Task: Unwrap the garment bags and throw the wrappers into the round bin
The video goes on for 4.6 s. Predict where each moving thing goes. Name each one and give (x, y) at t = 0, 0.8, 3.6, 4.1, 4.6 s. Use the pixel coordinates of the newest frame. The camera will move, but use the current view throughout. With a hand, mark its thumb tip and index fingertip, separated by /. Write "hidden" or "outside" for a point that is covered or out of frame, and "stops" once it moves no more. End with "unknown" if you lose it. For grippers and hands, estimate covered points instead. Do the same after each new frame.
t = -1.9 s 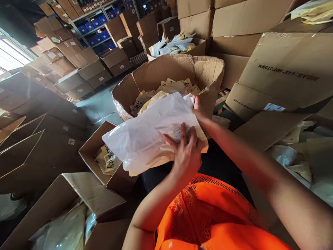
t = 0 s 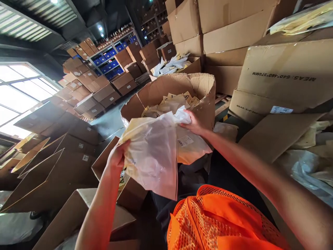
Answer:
white garment bag with barcode label: (191, 141) (192, 136) (185, 137) (184, 137) (171, 152)
left hand: (134, 140)/(135, 138) (121, 171)/(121, 158) unknown
right hand: (179, 124)/(183, 111) (179, 123)/(183, 113) (179, 125)/(180, 116) (177, 125)/(177, 113) (153, 134)/(138, 110)

